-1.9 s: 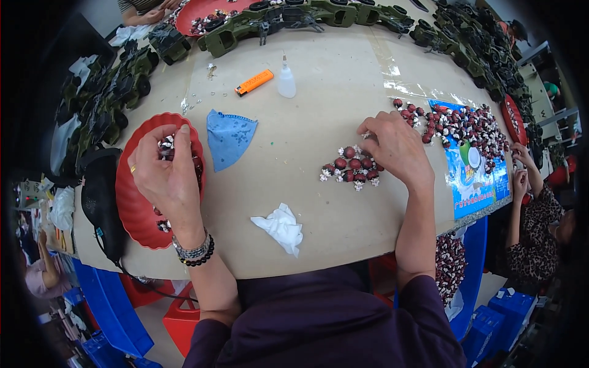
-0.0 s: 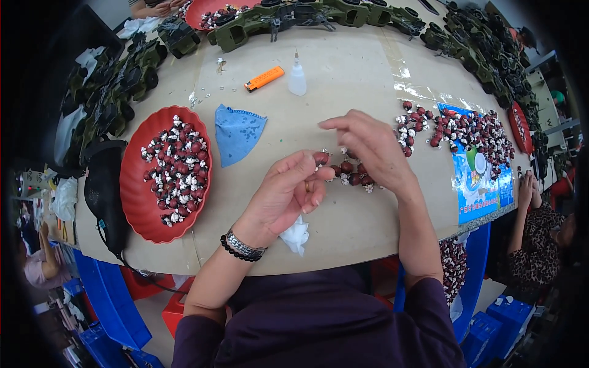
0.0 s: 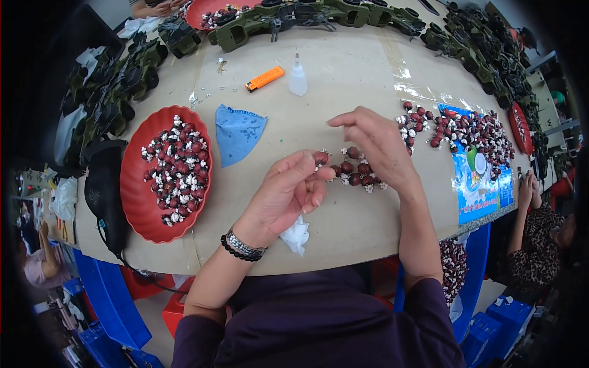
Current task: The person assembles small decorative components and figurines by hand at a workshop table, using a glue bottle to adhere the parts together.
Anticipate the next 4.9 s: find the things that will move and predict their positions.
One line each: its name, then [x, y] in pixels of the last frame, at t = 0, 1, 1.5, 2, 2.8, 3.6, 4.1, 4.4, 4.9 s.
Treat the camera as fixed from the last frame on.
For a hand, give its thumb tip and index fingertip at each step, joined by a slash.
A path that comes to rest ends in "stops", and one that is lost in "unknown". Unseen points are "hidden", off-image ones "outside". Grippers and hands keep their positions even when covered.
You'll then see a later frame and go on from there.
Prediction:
small red and white figurine: [320, 158] [310, 179] [304, 189] [303, 192] [292, 182] [303, 191] [305, 192] [305, 191] [305, 196]
small red and white figurine: hidden [326, 158] [324, 158] [320, 161] [296, 153] [309, 183] stops
small red and white figurine: hidden hidden hidden hidden hidden [322, 154] [321, 156] [317, 156] [313, 162]
left hand: [309, 154]/[325, 161] [319, 160]/[326, 169] [317, 159]/[330, 166] [305, 151]/[325, 163] [284, 141]/[308, 154] [312, 154]/[323, 168] [311, 154]/[323, 168] [305, 148]/[323, 164] [305, 152]/[323, 176]
right hand: [343, 142]/[335, 133] [333, 156]/[323, 144] [329, 156]/[323, 150] [328, 161]/[317, 151] [336, 175]/[334, 154] [328, 158]/[323, 143] [324, 153]/[321, 146] [321, 153]/[316, 145] [321, 158]/[317, 151]

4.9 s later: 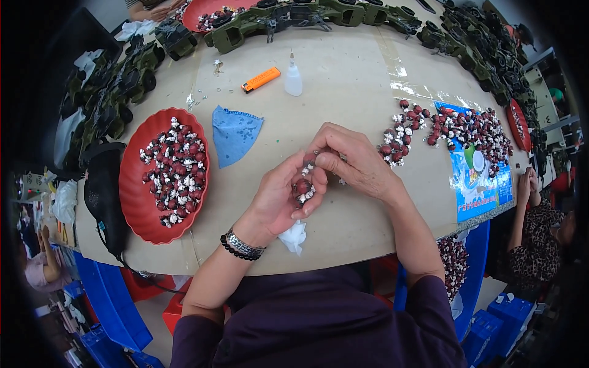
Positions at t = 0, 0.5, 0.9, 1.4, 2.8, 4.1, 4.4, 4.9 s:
small red and white figurine: [302, 196] [292, 188] hidden hidden hidden hidden hidden hidden
small red and white figurine: [302, 186] [289, 176] hidden hidden hidden hidden hidden hidden
small red and white figurine: [309, 162] [283, 168] hidden hidden hidden hidden hidden hidden
small red and white figurine: hidden [341, 165] [331, 157] [323, 160] [207, 130] hidden hidden hidden
small red and white figurine: hidden hidden hidden hidden [354, 141] [332, 139] [326, 146] [316, 148]
left hand: [301, 152]/[320, 176] [275, 144]/[300, 167] [309, 153]/[321, 164] [315, 158]/[325, 161] [194, 130]/[187, 116] [239, 103]/[245, 93] [228, 121]/[224, 113] [307, 146]/[317, 146]
right hand: [317, 157]/[313, 151] [346, 169]/[347, 157] [337, 163]/[332, 147] [323, 171]/[322, 152] [359, 147]/[360, 136] [336, 145]/[337, 133] [326, 153]/[327, 138] [321, 154]/[311, 136]

